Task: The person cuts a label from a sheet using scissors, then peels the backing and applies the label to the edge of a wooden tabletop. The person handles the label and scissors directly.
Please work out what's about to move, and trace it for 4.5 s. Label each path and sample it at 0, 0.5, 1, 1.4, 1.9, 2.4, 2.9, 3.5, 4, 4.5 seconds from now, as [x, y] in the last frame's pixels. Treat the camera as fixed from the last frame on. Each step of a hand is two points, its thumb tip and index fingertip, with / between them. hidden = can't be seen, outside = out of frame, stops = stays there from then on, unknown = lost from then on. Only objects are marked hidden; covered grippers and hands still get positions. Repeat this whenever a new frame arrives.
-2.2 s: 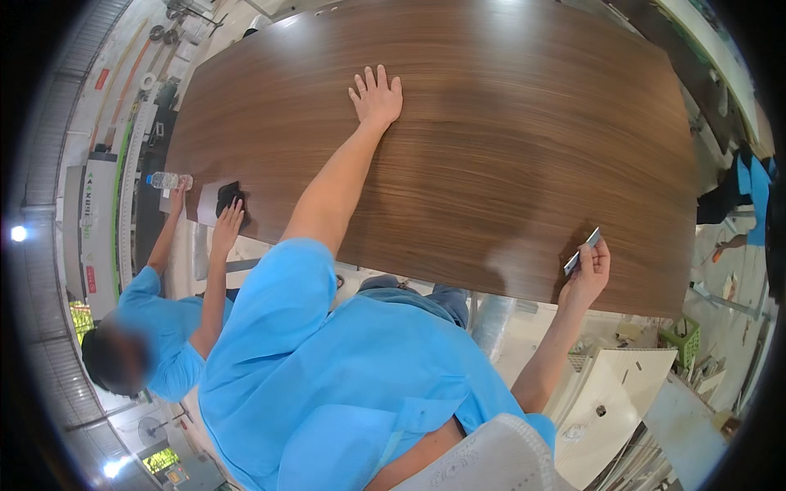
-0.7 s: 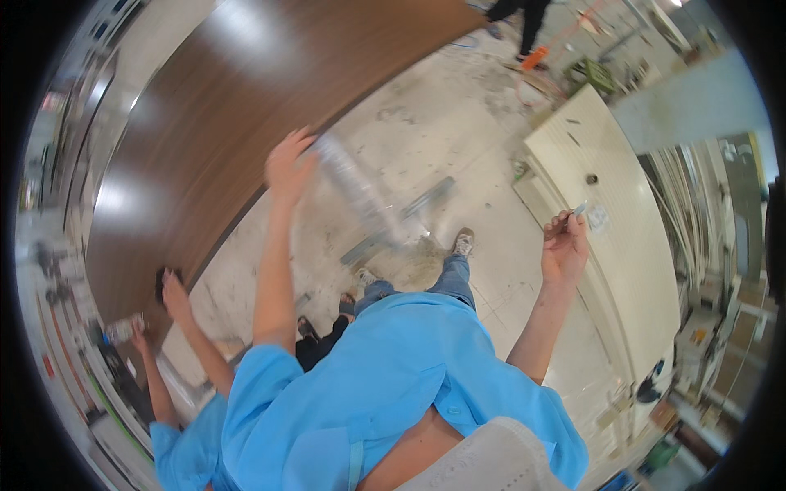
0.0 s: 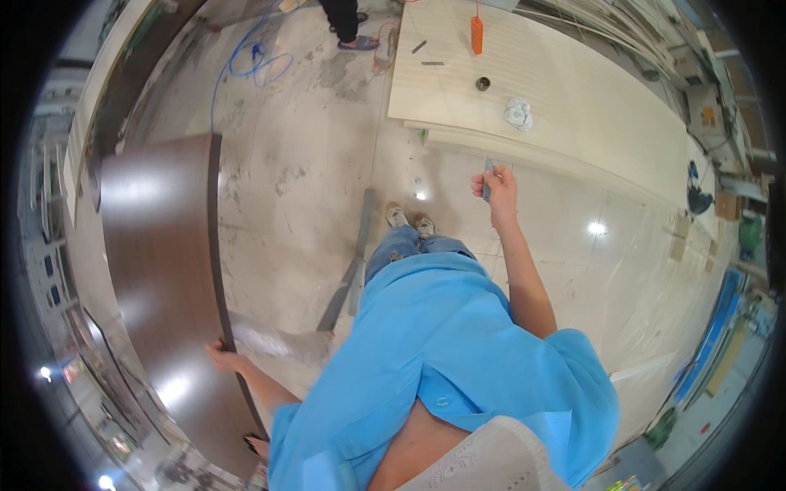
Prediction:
small flat metal blade: [488, 179] [505, 91] hidden hidden hidden hidden [225, 89] [113, 109] [136, 172] [198, 241]
small dark round cup: [483, 83] [483, 83] [476, 65] [488, 94] [494, 96] stops
left hand: [206, 344]/[217, 343] [220, 342]/[215, 353] [314, 359]/[299, 369] [328, 319]/[315, 328] [344, 256]/[337, 266] [225, 211]/[236, 197] [194, 203]/[213, 191] [196, 173]/[222, 178] [141, 156]/[146, 167] [205, 252]/[211, 254]
right hand: [488, 173]/[488, 170] [489, 96]/[507, 93] [476, 85]/[487, 75] [487, 106]/[503, 100] [492, 79]/[505, 79] [318, 65]/[320, 67] [219, 91]/[224, 91] [104, 116]/[109, 123] [131, 185]/[151, 193] [181, 264]/[197, 276]

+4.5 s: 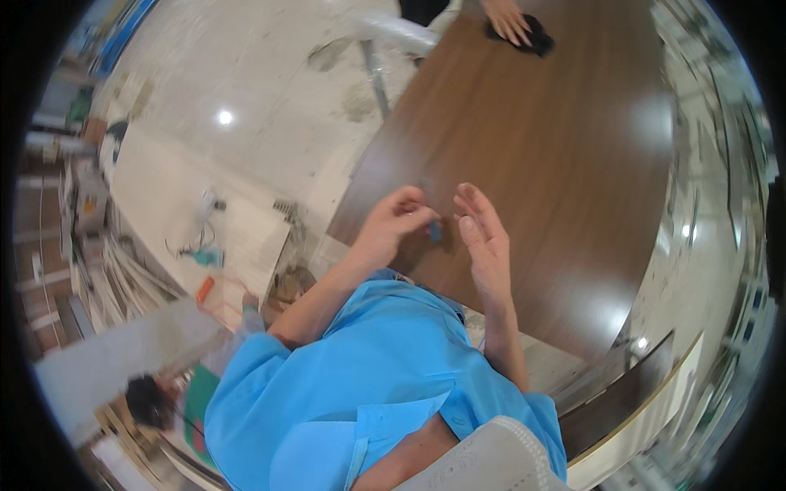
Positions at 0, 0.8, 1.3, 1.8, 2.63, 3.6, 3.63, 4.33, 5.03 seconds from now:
small flat metal blade: [434, 228] outside [264, 3] [270, 6] [265, 6] [263, 6] [263, 7] [272, 12] [281, 19]
left hand: [429, 210]/[432, 204] outside/[256, 8] outside/[267, 5] outside/[270, 11] [269, 1]/[268, 15] [266, 3]/[266, 16] [266, 3]/[266, 16] [277, 7]/[276, 19] [281, 13]/[284, 24]
right hand: [468, 220]/[469, 193] [598, 158]/[614, 180] [358, 24]/[382, 2] outside [422, 11]/outside [582, 135]/[602, 155] [569, 110]/[592, 125] [598, 204]/[590, 214] [591, 236]/[581, 231]

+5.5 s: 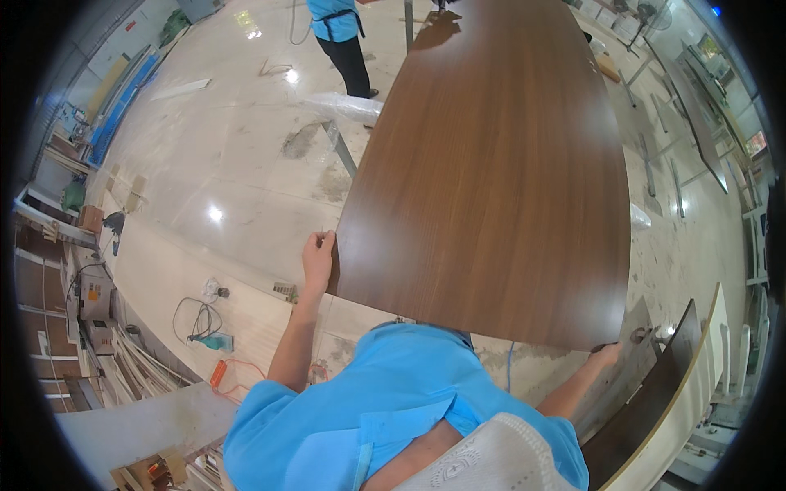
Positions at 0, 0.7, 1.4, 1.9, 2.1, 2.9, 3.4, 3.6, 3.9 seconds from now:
small flat metal blade: [321, 238] [328, 242] [330, 245] [331, 249] [325, 248] [488, 254] [617, 304] [608, 306] [610, 312]
left hand: [330, 232]/[331, 238] [338, 236]/[335, 243] [340, 240]/[338, 246] [339, 243]/[338, 248] [336, 245]/[333, 247] [484, 249]/[491, 256] [620, 310]/[611, 308] [612, 312]/[605, 304] [612, 318]/[605, 310]
right hand: [621, 341]/[612, 339] [624, 344]/[616, 341] [624, 346]/[616, 343] [623, 347]/[615, 344] [622, 349]/[615, 345] [615, 351]/[605, 348] [611, 336]/[597, 332] stops

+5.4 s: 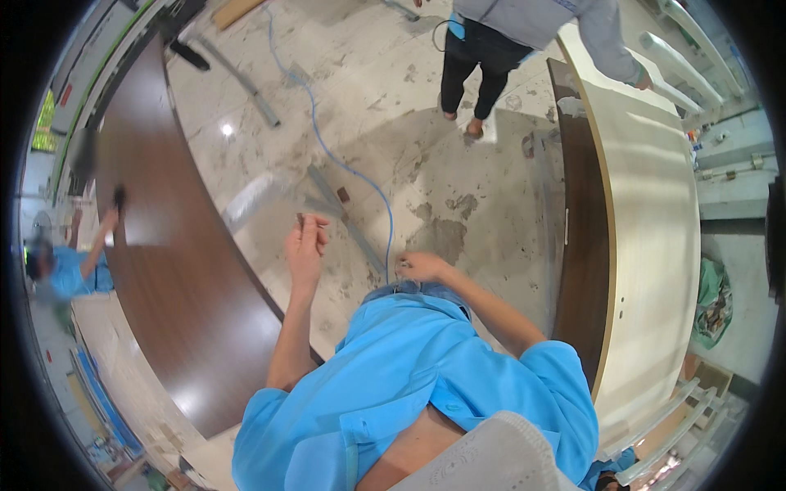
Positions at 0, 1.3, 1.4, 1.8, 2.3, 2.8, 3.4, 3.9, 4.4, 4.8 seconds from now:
small flat metal blade: [301, 222] outside outside outside outside outside [616, 6] hidden hidden hidden
left hand: [310, 218]/[325, 225] outside outside outside outside outside [621, 9]/[618, 9] [656, 52]/[653, 52] [668, 78]/[666, 77] [678, 114]/[676, 113]
right hand: [398, 272]/[401, 264] [493, 95]/[490, 100] [488, 85]/[485, 89] [517, 12]/[514, 17] [535, 28]/[528, 28] [536, 19]/[530, 19] [595, 37]/[590, 34] [588, 43]/[584, 40] [643, 103]/[640, 102] [660, 122]/[657, 121]

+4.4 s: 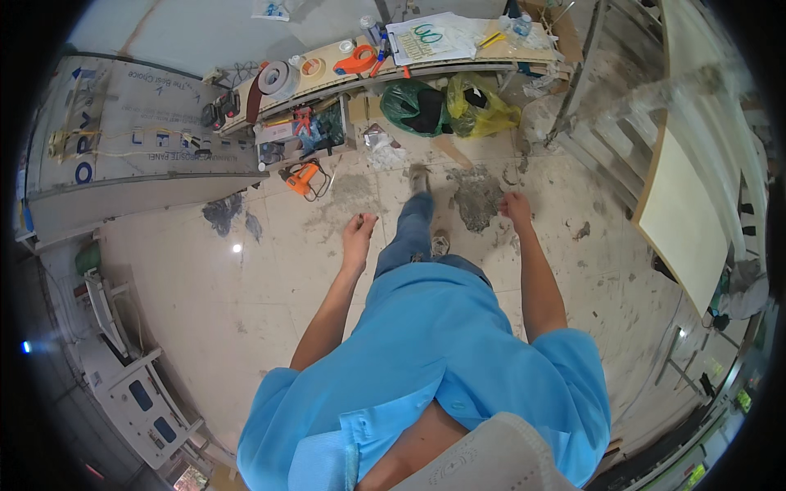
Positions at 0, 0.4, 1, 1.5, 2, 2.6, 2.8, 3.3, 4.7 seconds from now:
sheet of gold labels: [415, 47] [415, 47] [405, 53] [392, 53] [393, 55] [379, 59] [390, 62] [466, 66] [390, 87]
left hand: [373, 214]/[376, 219] [400, 117]/[398, 123] [413, 70]/[389, 77] [398, 69]/[366, 73] [381, 68]/[386, 62] [374, 49]/[376, 54] [384, 56]/[387, 60] [438, 72]/[442, 65] [394, 112]/[394, 118]
right hand: [505, 195]/[502, 199] [471, 136]/[470, 143] [478, 83]/[478, 88] [469, 107]/[470, 113] [471, 136]/[469, 141] [496, 186]/[490, 195] [500, 184]/[493, 193] [513, 82]/[501, 86] [429, 90]/[428, 96]

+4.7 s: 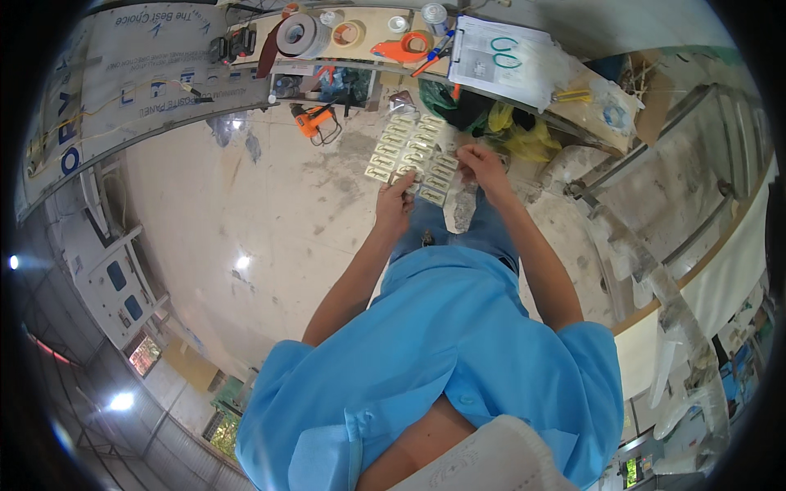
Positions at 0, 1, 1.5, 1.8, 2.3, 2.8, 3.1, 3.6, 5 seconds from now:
sheet of gold labels: [414, 157] [401, 159] [385, 168] [390, 164] [396, 152] [397, 148] [388, 128] [400, 108] [410, 132]
green-handled scissors: [510, 54] [509, 50] [507, 50] [515, 58] [505, 90] [477, 141] [476, 143] [488, 177] [477, 212]
left hand: [411, 173]/[408, 177] [393, 177]/[389, 177] [381, 186]/[376, 186] [383, 181]/[380, 179] [390, 169]/[387, 167] [390, 164]/[388, 162] [387, 150]/[383, 149] [382, 125]/[385, 113] [381, 137]/[390, 122]
right hand: [463, 152]/[459, 156] [493, 54]/[505, 62] [502, 51]/[513, 63] [509, 63]/[509, 66] [500, 104]/[499, 103] [465, 143]/[467, 148] [466, 141]/[469, 147] [480, 168]/[479, 175] [472, 191]/[474, 190]

